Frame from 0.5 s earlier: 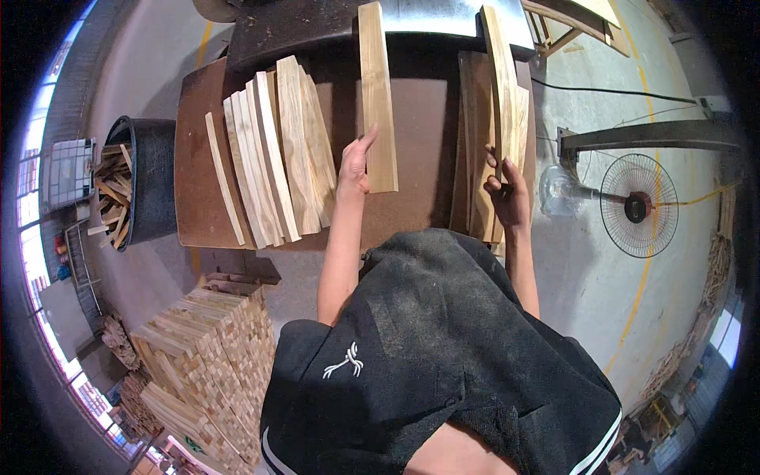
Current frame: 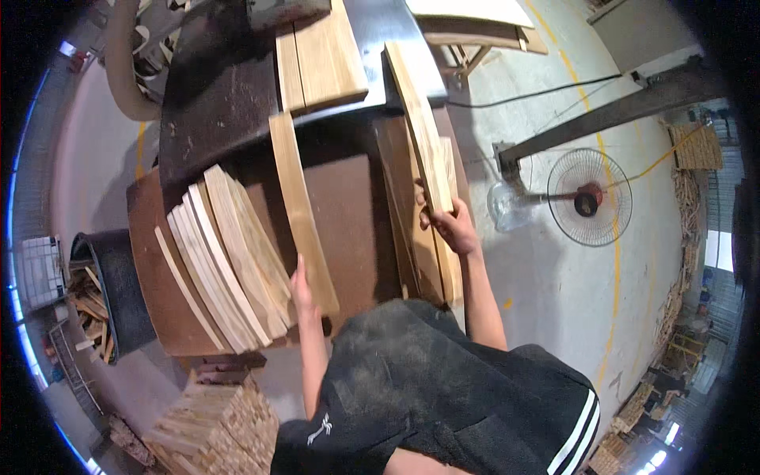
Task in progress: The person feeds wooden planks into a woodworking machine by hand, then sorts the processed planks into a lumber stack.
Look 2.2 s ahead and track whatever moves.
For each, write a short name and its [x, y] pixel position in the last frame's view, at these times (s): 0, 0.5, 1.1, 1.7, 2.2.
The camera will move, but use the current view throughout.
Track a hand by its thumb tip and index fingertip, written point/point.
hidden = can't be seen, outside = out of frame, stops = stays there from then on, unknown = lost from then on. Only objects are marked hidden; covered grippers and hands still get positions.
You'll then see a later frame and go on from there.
tan wooden plank: [298, 214] [240, 250] [211, 248] [209, 254] [209, 256]
pale narrow wooden plank: [425, 128] [420, 63] [434, 217] stops
left hand: [300, 258]/[313, 255] [295, 291]/[277, 290] [248, 292]/[234, 297] [244, 296]/[228, 300] [245, 300]/[233, 304]
right hand: [433, 213]/[423, 189] [440, 125]/[433, 127] [456, 299]/[441, 299] [348, 265]/[351, 260] [282, 260]/[269, 236]

